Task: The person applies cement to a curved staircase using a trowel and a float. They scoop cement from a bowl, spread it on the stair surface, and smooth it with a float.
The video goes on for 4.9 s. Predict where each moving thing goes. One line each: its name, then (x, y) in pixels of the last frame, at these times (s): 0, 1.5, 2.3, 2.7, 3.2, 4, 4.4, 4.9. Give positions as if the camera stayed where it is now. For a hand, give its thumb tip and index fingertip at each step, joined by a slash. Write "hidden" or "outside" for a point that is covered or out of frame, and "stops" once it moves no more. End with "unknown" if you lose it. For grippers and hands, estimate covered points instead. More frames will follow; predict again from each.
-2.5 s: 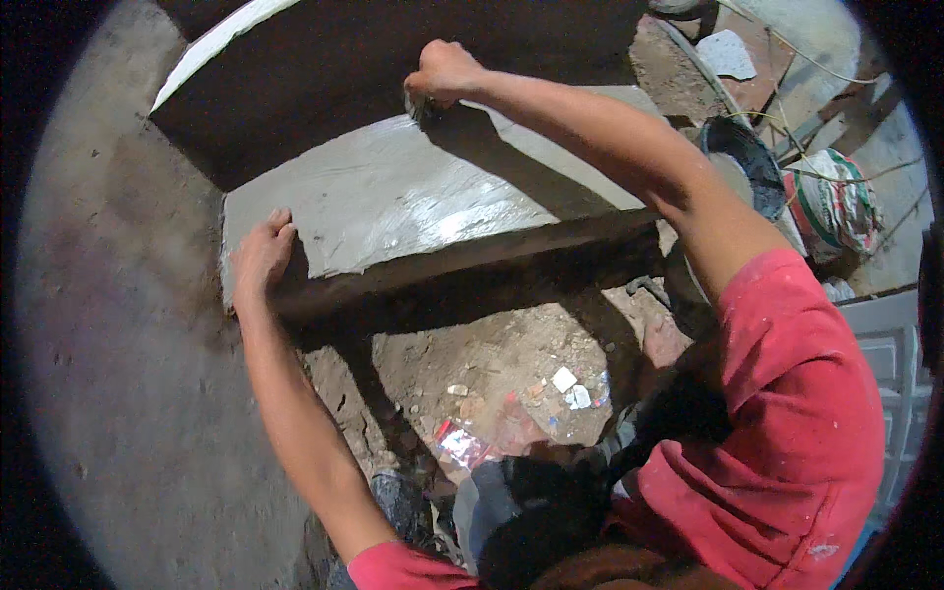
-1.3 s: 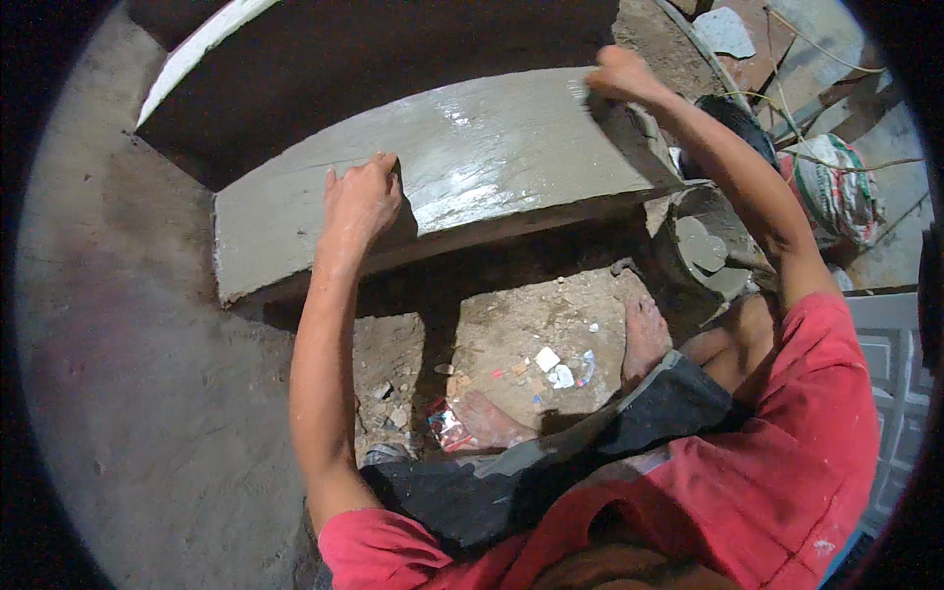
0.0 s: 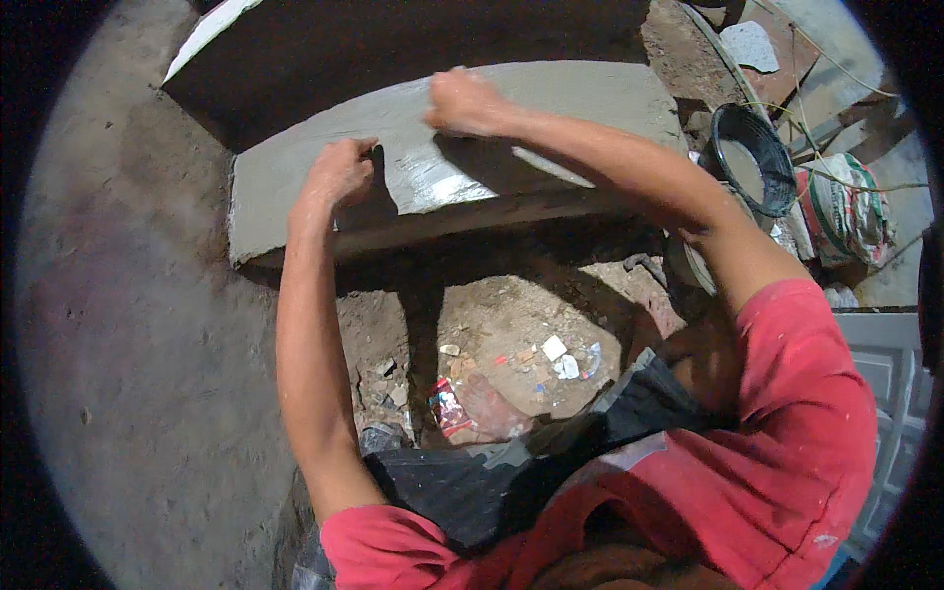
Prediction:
small cement-covered paintbrush: (440, 124) (572, 60) (722, 105) (765, 191) (743, 191) (356, 93) (255, 162) (492, 80)
left hand: (357, 168)/(371, 142) (337, 178)/(347, 174) (327, 175)/(334, 156) (309, 175)/(322, 154) (319, 177)/(324, 154) (296, 213)/(298, 196) (295, 217)/(299, 204) (296, 212)/(302, 186)
right hand: (439, 110)/(459, 107) (552, 47)/(570, 43) (707, 84)/(718, 99) (776, 187)/(772, 195) (735, 175)/(743, 176) (386, 83)/(351, 75) (269, 146)/(254, 154) (510, 77)/(491, 79)

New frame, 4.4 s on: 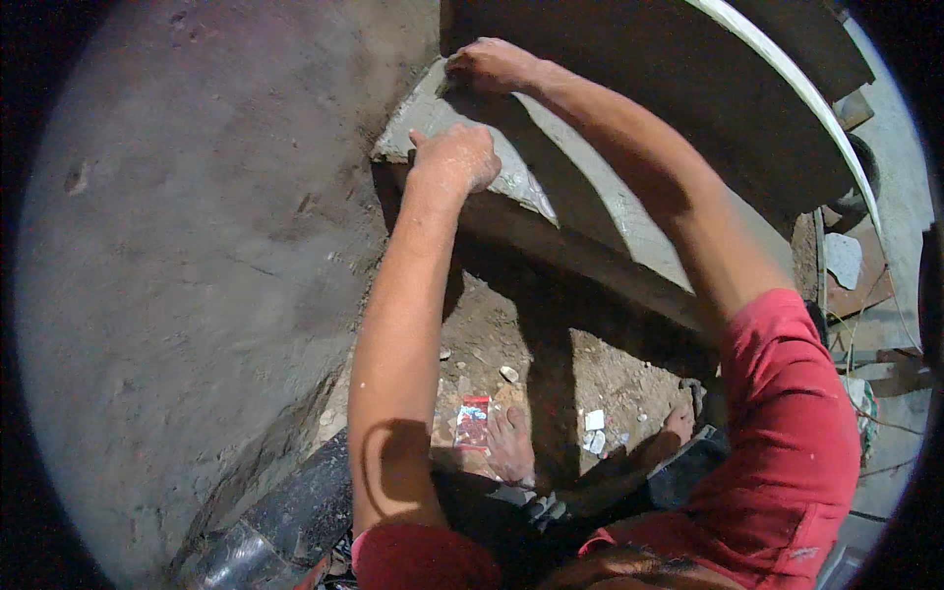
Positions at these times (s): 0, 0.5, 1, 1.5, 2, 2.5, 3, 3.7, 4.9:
small cement-covered paintbrush: (450, 78) (695, 180) (520, 98) (620, 137) (617, 134) (449, 102) (708, 199) (411, 106) (405, 128)
left hand: (476, 160)/(478, 151) (482, 157)/(495, 138) (477, 162)/(485, 147) (484, 152)/(493, 132) (489, 158)/(494, 145) (473, 158)/(479, 142) (475, 166)/(488, 142) (475, 242)/(482, 182) (475, 276)/(471, 247)
right hand: (477, 76)/(454, 70) (709, 189)/(694, 179) (539, 108)/(526, 105) (635, 137)/(618, 132) (631, 129)/(616, 125) (479, 94)/(453, 89) (729, 201)/(707, 196) (436, 99)/(412, 99) (439, 128)/(414, 123)

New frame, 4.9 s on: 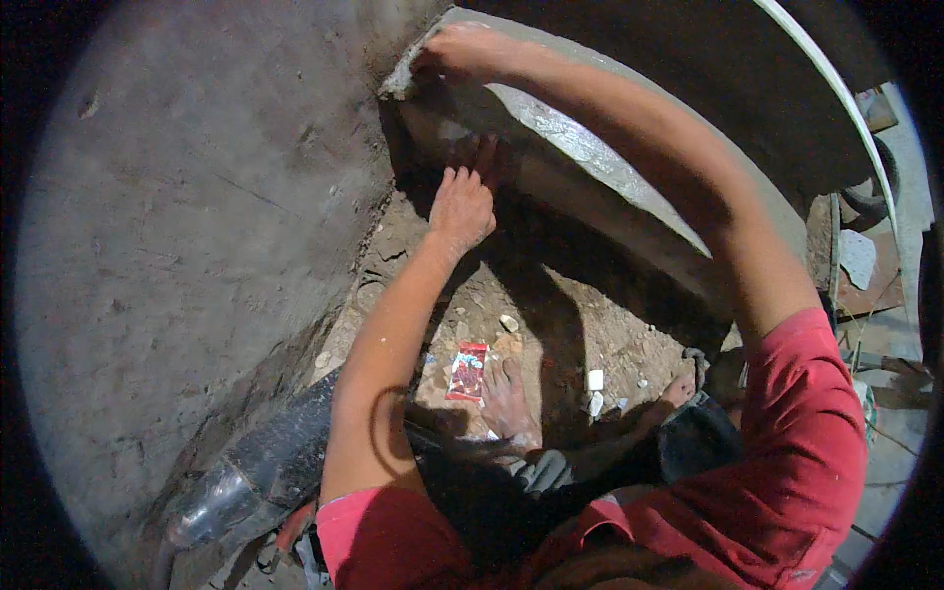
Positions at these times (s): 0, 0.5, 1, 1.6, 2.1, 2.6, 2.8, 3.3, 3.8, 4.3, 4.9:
small cement-covered paintbrush: (415, 71) (694, 209) (438, 81) (691, 216) (713, 154) (724, 215) (802, 292) (846, 231) (819, 197) (782, 279) (749, 205)
left hand: (479, 219)/(478, 192) (485, 200)/(493, 151) (476, 223)/(497, 169) (490, 215)/(511, 175) (497, 224)/(518, 178) (518, 252)/(543, 210) (512, 255)/(533, 214) (505, 263)/(531, 214) (514, 262)/(528, 219) (509, 264)/(524, 226) (518, 266)/(536, 227)
right hand: (449, 71)/(424, 67) (722, 202)/(690, 199) (465, 81)/(450, 74) (710, 231)/(686, 216) (729, 161)/(712, 154) (740, 225)/(722, 215) (804, 293)/(795, 280) (843, 217)/(848, 203) (817, 214)/(820, 200) (779, 303)/(781, 273) (761, 221)/(759, 196)

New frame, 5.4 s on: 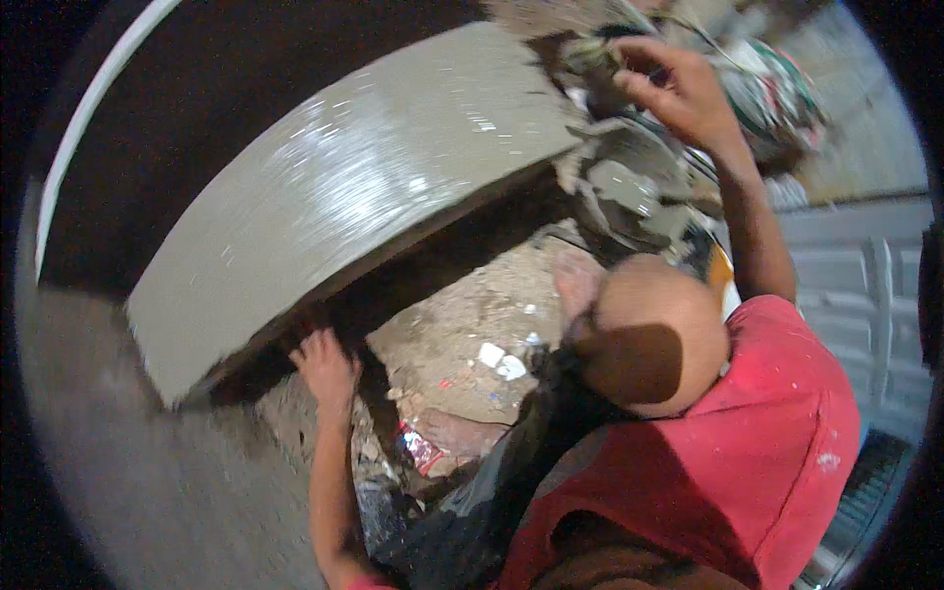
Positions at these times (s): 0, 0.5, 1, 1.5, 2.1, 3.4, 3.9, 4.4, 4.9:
small cement-covered paintbrush: (593, 58) (619, 216) (627, 206) (627, 206) hidden hidden hidden hidden hidden
red flexible plastic scraper: hidden hidden hidden hidden (656, 74) (662, 55) outside (119, 270) (102, 243)
left hand: (350, 354)/(325, 330) (346, 368)/(317, 339) (343, 369)/(316, 342) (361, 371)/(329, 336) (355, 369)/(326, 336) (296, 374)/(257, 355) (177, 372)/(159, 374) (126, 293)/(111, 285) (131, 332)/(107, 325)
right hand: (624, 86)/(617, 56) (640, 212)/(638, 202) (675, 186)/(671, 170) (629, 89)/(624, 78) (655, 60)/(664, 56) (682, 57)/(679, 54) outside (120, 245)/(98, 255) (101, 236)/(102, 227)

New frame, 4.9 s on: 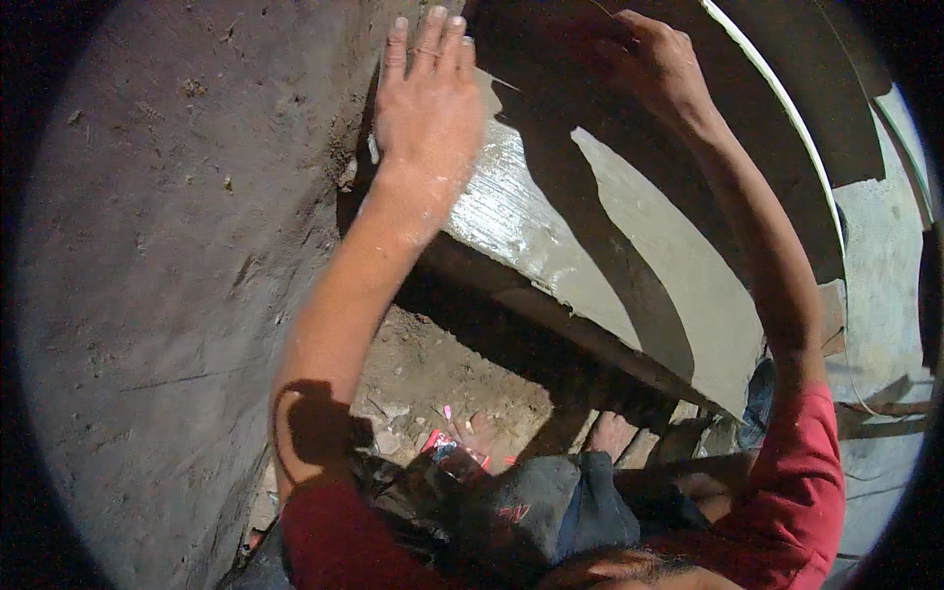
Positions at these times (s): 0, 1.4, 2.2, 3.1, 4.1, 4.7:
red flexible plastic scraper: (593, 38) (569, 58) (643, 73) (718, 109) (747, 176) (730, 215)
left hand: (463, 83)/(462, 34) (426, 90)/(428, 29) (425, 88)/(427, 36) (415, 96)/(417, 45) (607, 217)/(624, 172) (673, 283)/(687, 241)
right hand: (616, 47)/(616, 43) (587, 64)/(589, 55) (661, 90)/(660, 80) (733, 159)/(740, 139) (762, 213)/(766, 194) (740, 230)/(744, 215)

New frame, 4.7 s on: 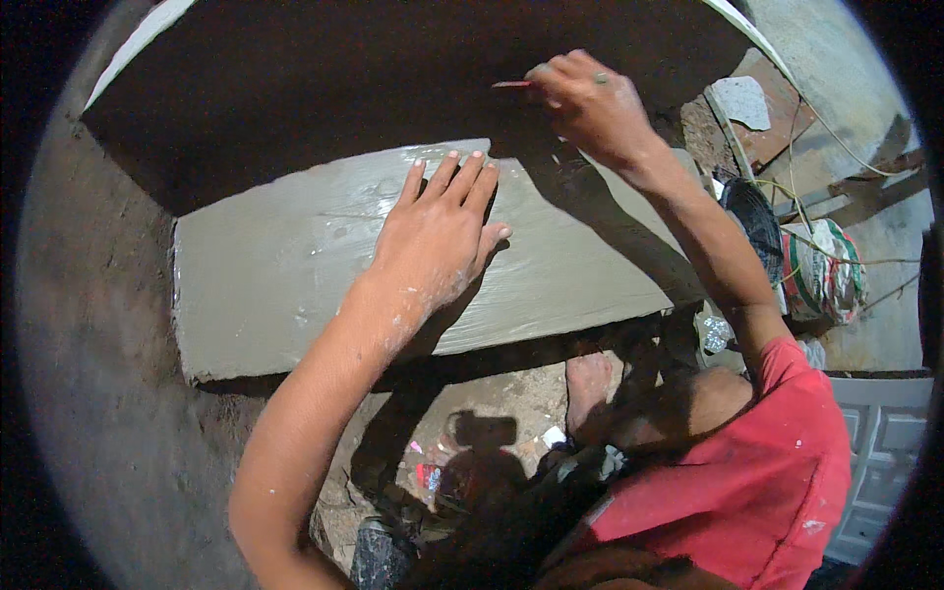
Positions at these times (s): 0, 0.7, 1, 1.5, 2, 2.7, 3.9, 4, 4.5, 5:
red flexible plastic scraper: (524, 87) (578, 90) (636, 29) (605, 77) (637, 34) hidden (703, 70) (700, 72) (687, 83) (669, 98)
right hand: (554, 91)/(540, 71) (601, 100)/(590, 81) (671, 68)/(664, 48) (628, 95)/(615, 72) (715, 72)/(702, 44) (770, 68)/(762, 44) (745, 86)/(736, 60) (795, 70)/(790, 47) (782, 35)/(775, 15) (711, 114)/(701, 91)

